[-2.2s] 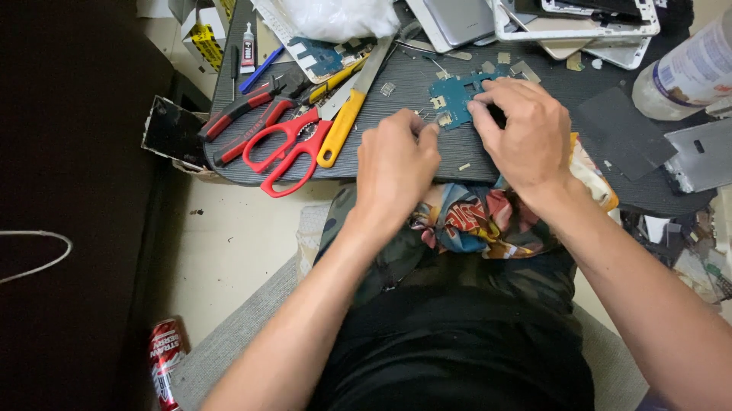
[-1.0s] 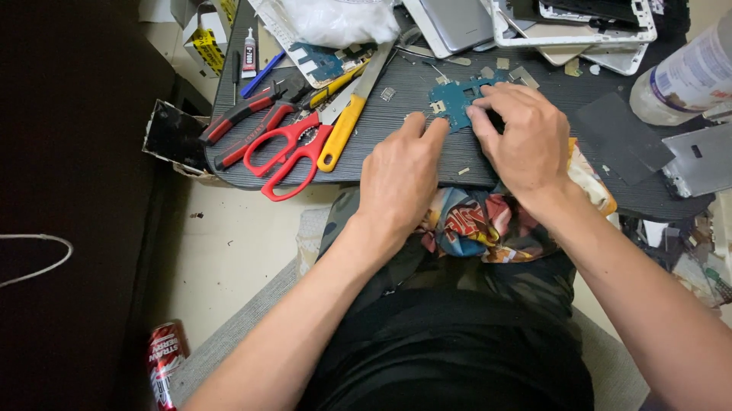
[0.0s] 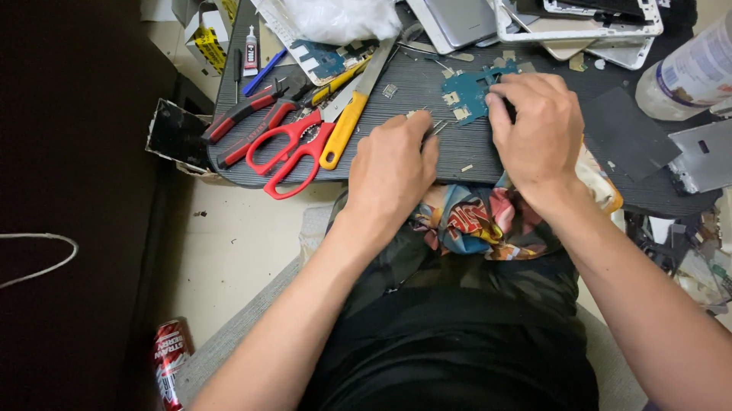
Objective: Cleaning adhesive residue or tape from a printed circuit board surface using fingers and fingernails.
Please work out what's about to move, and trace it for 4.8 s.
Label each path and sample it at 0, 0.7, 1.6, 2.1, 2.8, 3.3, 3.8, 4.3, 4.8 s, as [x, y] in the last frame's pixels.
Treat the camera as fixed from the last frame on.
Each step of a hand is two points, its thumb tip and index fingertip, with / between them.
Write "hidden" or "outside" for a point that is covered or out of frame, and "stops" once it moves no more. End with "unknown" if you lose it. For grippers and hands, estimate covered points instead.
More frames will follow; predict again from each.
teal printed circuit board: [478, 91] [487, 85] stops
metal tweezers: [433, 130] [438, 125] [421, 129] [421, 133] [421, 130] [415, 127] [421, 137] [425, 139] [428, 137]
small square metal shield piece: [461, 113] [450, 120] [454, 127] stops
left hand: [430, 142]/[422, 136] [440, 137]/[432, 127] [424, 135]/[420, 124] [423, 139]/[422, 126] [424, 141]/[424, 127] [423, 131]/[418, 116] [425, 141]/[428, 130] [429, 142]/[432, 134] [429, 142]/[430, 136]
right hand: [494, 98]/[492, 92] [502, 95]/[498, 86] [460, 132]/[461, 124] [474, 122]/[471, 119] [456, 137]/[459, 140] stops

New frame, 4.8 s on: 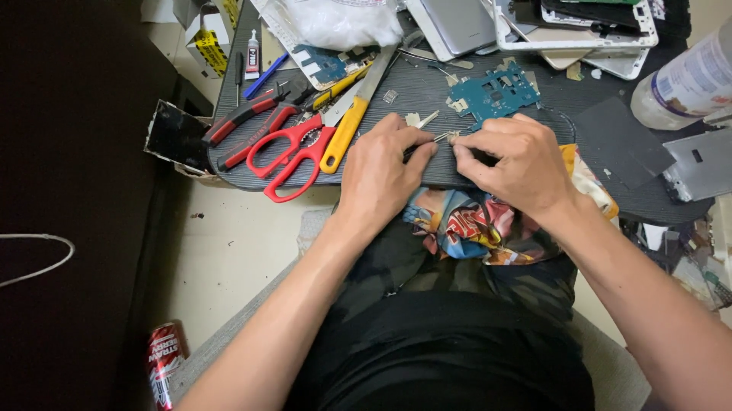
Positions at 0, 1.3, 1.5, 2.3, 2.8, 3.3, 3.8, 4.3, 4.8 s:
metal tweezers: [428, 143] [430, 142] [418, 133] [421, 137] [423, 139] [422, 141] [422, 141] [442, 118] [440, 125]
left hand: [429, 148]/[430, 142] [429, 148]/[424, 144] [424, 138]/[419, 134] [424, 139]/[419, 129] [427, 147]/[416, 137] [432, 146]/[411, 127] [431, 147]/[411, 130] [443, 126]/[438, 111] [444, 132]/[446, 120]
right hand: [457, 143]/[462, 147] [458, 143]/[460, 147] [462, 145]/[463, 131] [477, 120]/[474, 121] [515, 112]/[509, 100] [496, 113]/[493, 84] [482, 105]/[492, 109] [486, 111]/[485, 88] [477, 117]/[469, 112]

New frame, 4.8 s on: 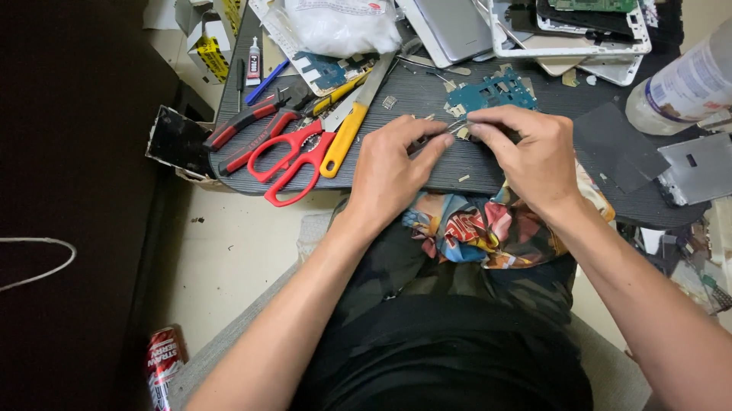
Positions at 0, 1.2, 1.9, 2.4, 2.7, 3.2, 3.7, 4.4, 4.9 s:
left hand: [444, 138]/[446, 127] [436, 133]/[437, 128] [428, 133]/[432, 130] [435, 143]/[440, 138] [443, 145]/[447, 141] [440, 144]/[446, 136] [440, 142]/[444, 132] [436, 144]/[438, 138] [436, 141]/[437, 138]
right hand: [477, 124]/[469, 119] [479, 122]/[477, 113] [462, 146]/[462, 133] [468, 145]/[469, 135] [469, 147]/[466, 136] [473, 145]/[465, 130] [472, 139]/[471, 131] [471, 138]/[466, 131] [464, 143]/[462, 139]

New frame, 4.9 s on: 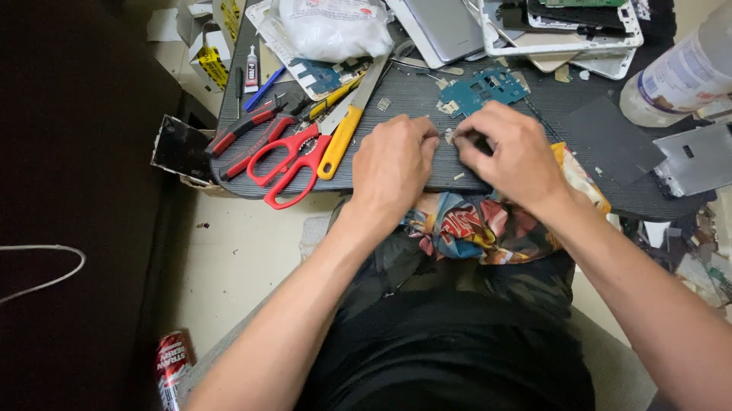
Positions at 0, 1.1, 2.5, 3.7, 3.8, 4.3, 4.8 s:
right hand: [459, 142]/[457, 137] [460, 139]/[459, 140] [460, 138]/[471, 128] [464, 135]/[466, 135] [465, 136]/[462, 132] stops

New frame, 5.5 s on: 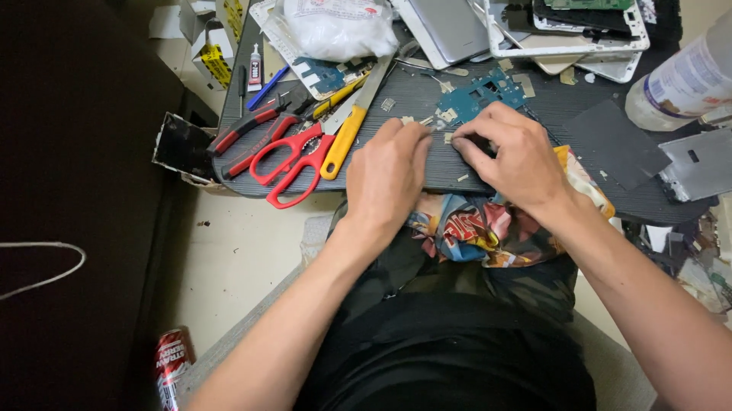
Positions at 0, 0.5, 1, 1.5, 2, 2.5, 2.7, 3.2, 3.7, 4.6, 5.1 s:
teal printed circuit board: [482, 96] [468, 108] [480, 125] [479, 123] [479, 123] [480, 125] [482, 125] [482, 125] [480, 125] [476, 120] [476, 120]
metal tweezers: hidden [404, 131] [433, 133] [449, 134] [448, 124] [454, 131] [456, 134] [455, 142] [448, 131] [440, 144] [438, 143]
left hand: [425, 139]/[426, 137] [403, 137]/[404, 131] [427, 141]/[425, 140] [442, 144]/[438, 142] [441, 133]/[436, 130] [452, 141]/[448, 140] [451, 140]/[448, 138] [450, 146]/[446, 146] [440, 137]/[437, 137] [450, 144]/[450, 137] [446, 141]/[448, 138]
right hand: [461, 142]/[458, 136] [456, 122]/[450, 109] [482, 145]/[483, 108] [471, 140]/[474, 100] [469, 144]/[471, 101] [466, 144]/[468, 101] [464, 145]/[469, 101] [464, 147]/[470, 103] [470, 147]/[473, 104] [470, 139]/[480, 137] [467, 137]/[478, 132]

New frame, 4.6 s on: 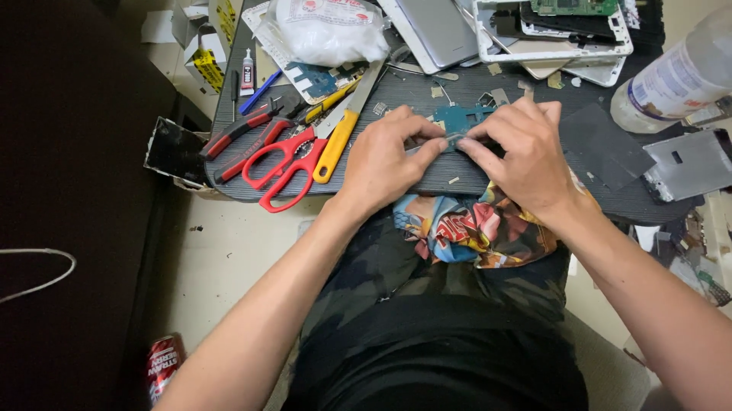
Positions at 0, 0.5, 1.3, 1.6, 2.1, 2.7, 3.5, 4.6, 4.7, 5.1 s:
metal tweezers: [430, 144] [428, 143] [433, 139] [436, 141] [440, 145] [449, 132] stops
left hand: [440, 144]/[440, 137] [435, 141]/[438, 138] [422, 144]/[424, 145] [420, 135]/[424, 139] [428, 148]/[431, 147] [444, 140]/[445, 135] [448, 140]/[450, 133] stops
right hand: [459, 139]/[469, 137] [456, 137]/[467, 132] [452, 147]/[460, 110] [451, 147]/[460, 110] [452, 146]/[461, 106] [468, 131]/[472, 129] [469, 134]/[478, 132] [469, 127]/[473, 131] stops

